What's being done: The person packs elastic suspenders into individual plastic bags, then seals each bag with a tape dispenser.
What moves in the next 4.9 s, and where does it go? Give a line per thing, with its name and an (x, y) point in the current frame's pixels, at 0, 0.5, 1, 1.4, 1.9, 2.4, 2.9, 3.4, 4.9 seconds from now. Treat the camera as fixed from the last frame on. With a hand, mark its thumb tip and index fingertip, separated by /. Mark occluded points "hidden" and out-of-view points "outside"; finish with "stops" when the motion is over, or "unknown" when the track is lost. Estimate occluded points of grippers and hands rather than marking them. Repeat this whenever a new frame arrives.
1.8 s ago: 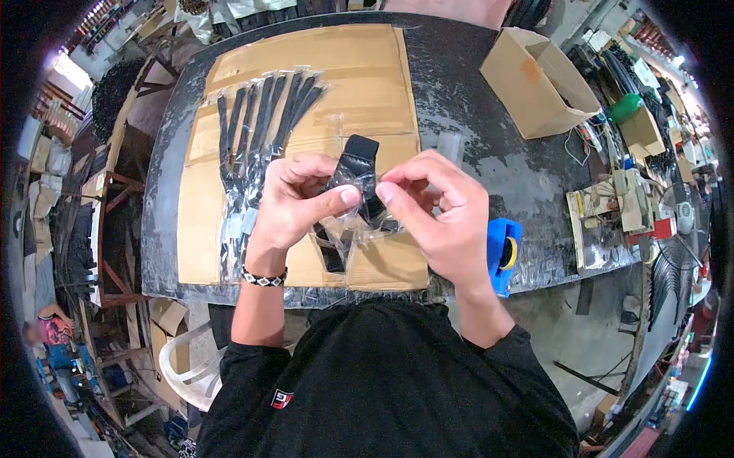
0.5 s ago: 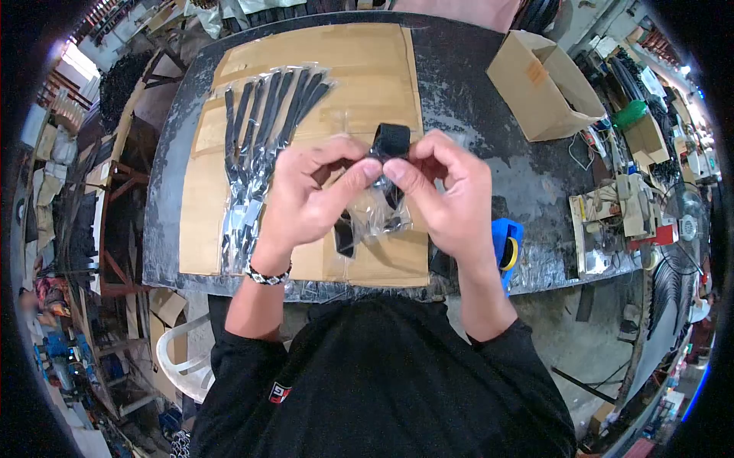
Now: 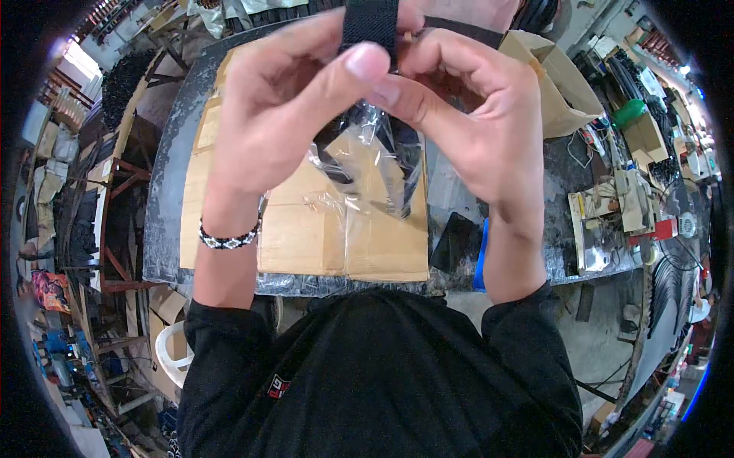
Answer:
black Y-shaped suspenders in clear plastic sleeves: (369, 114) (343, 76) (364, 156) (364, 158) (357, 163) (338, 159) (341, 156) (336, 173) (349, 177)
right hand: (382, 92)/(407, 91) (370, 169)/(333, 183) (392, 221)/(365, 236) (385, 219)/(380, 226) (401, 231)/(408, 231) (345, 144)/(348, 134) (351, 131)/(352, 115) (331, 141)/(337, 123) (351, 271)/(345, 259)

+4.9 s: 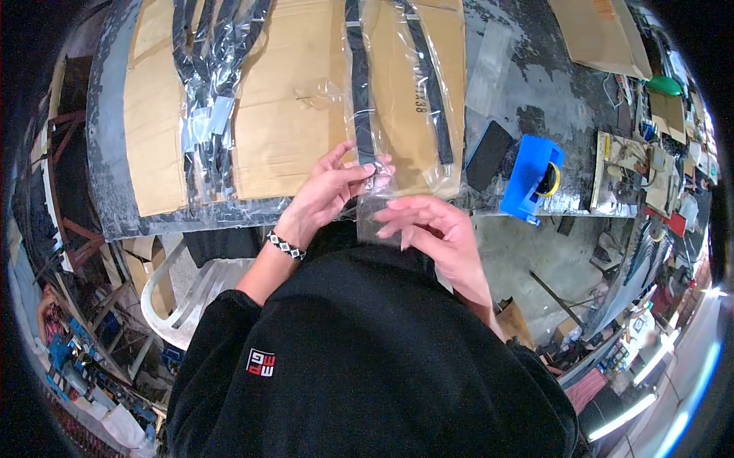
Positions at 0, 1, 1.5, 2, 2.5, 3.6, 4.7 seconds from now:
left hand: (368, 166)/(368, 144) (368, 172)/(356, 142) (366, 166)/(364, 145) (356, 153)/(361, 146) (367, 167)/(367, 136) (366, 158)/(372, 144) (364, 164)/(372, 157)
right hand: (405, 227)/(393, 207) (405, 211)/(399, 206) (393, 192)/(388, 187) (374, 167)/(379, 170) (408, 186)/(406, 185) (374, 194)/(376, 202) (509, 189)/(501, 188)

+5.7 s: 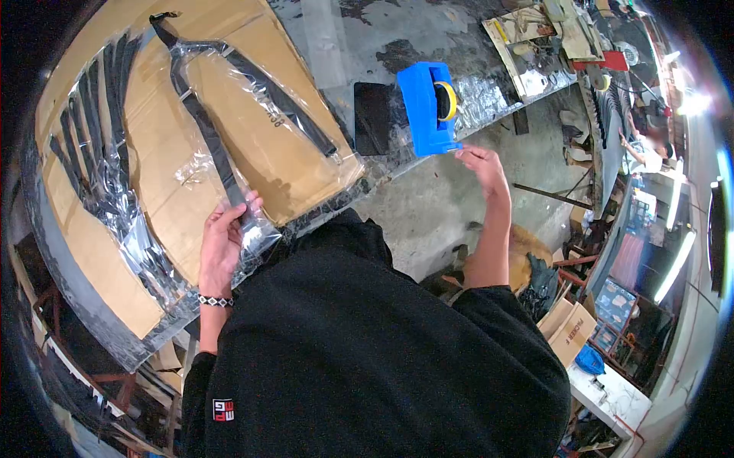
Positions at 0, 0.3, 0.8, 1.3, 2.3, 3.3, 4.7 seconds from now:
black Y-shaped suspenders in clear plastic sleeves: (227, 101) (224, 110) (211, 124) (206, 127) (197, 127) (230, 119) (220, 129)
left hand: (242, 207)/(247, 193) (241, 208)/(245, 191) (238, 209)/(240, 194) (235, 212)/(236, 200) (224, 218)/(224, 202) (296, 148)/(303, 149) (264, 163)/(305, 153)
right hand: (459, 153)/(456, 151) (434, 171)/(430, 169) (231, 186)/(233, 189) (222, 193)/(225, 188) (205, 187)/(215, 193) (331, 144)/(332, 147) (308, 152)/(311, 155)

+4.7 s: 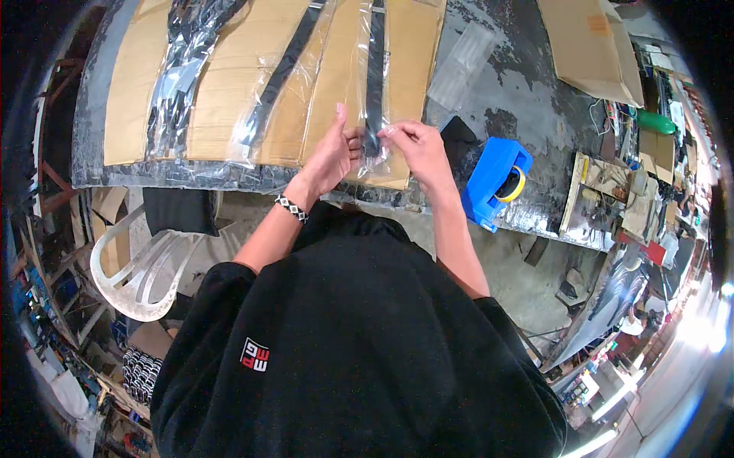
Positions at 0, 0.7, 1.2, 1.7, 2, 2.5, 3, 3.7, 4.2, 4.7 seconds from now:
black Y-shaped suspenders in clear plastic sleeves: (338, 52) (342, 44) (349, 51) (348, 47) (359, 43) (370, 43) (366, 43) (344, 41) (331, 37) (335, 34)
left hand: (346, 109)/(379, 132) (366, 141)/(367, 139) (367, 142)/(366, 140) (368, 136)/(366, 135) (372, 137)/(371, 135) (375, 139)/(381, 135) (374, 141)/(382, 136) (371, 139)/(374, 134) (358, 139)/(362, 133) (355, 136)/(359, 132)
right hand: (387, 132)/(385, 137) (479, 197)/(475, 198) (450, 203)/(451, 192) (388, 191)/(379, 181) (442, 212)/(436, 205) (501, 219)/(498, 216) (489, 234)/(483, 235) (431, 187)/(422, 186) (367, 115)/(364, 118) (366, 110)/(378, 100)

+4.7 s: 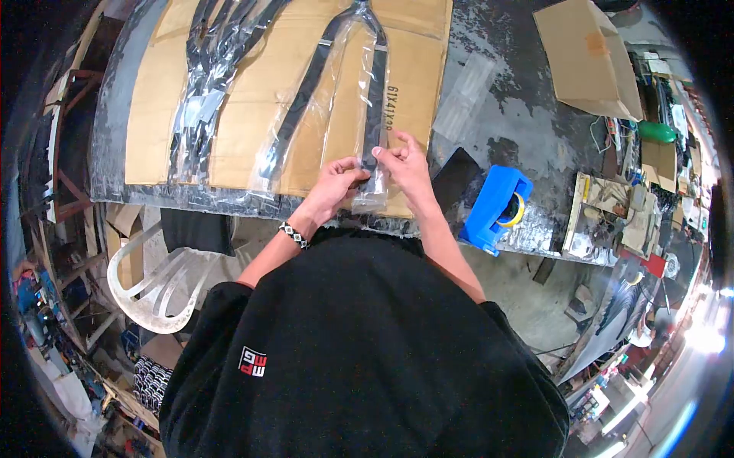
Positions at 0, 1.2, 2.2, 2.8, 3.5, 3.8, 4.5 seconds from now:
black Y-shaped suspenders in clear plastic sleeves: (346, 74) (351, 57) (346, 33) outside hidden (361, 2) (362, 53)
left hand: (367, 171)/(370, 168) (361, 158)/(363, 154) (365, 161)/(366, 172) (365, 157)/(367, 167) (342, 108)/(344, 92) (317, 113)/(348, 122) (347, 146)/(345, 138)
right hand: (376, 148)/(387, 137) (363, 126)/(361, 132) outside unknown

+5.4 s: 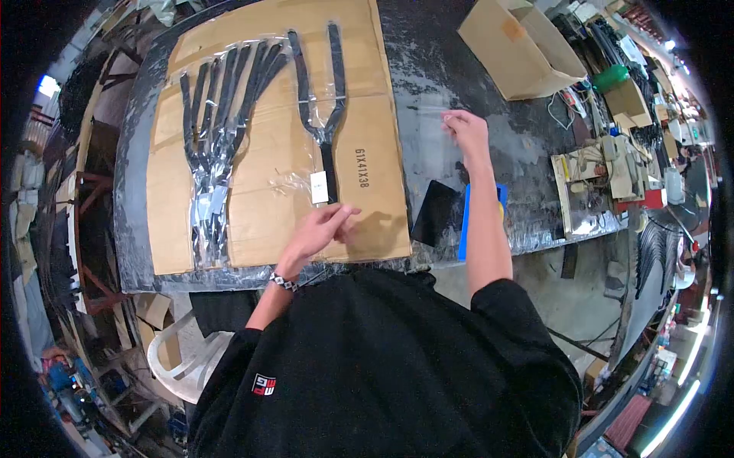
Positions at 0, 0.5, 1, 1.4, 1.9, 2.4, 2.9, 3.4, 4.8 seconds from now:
black Y-shaped suspenders in clear plastic sleeves: (322, 132) (322, 132) (322, 132) (322, 132) (322, 132) (322, 132) (322, 132) (322, 132) (304, 139)
small clear plastic bag: (434, 140) (368, 215) (352, 245) (349, 247) (351, 234) (330, 249) (307, 226) (334, 217) (294, 250)
left hand: (347, 206)/(357, 213) (329, 187)/(344, 187) (319, 235)/(315, 241) (318, 245)/(305, 254) (323, 237)/(316, 244) (321, 228)/(306, 241) (259, 192)/(259, 215) (281, 218)/(289, 237) (301, 256)/(309, 245)
right hand: (443, 120)/(439, 118) (388, 226)/(387, 228) (383, 245)/(382, 242) (381, 241)/(382, 238) (387, 245)/(389, 240) (324, 245)/(324, 233) (359, 243)/(357, 244) (394, 183)/(396, 193) (298, 239)/(285, 216)

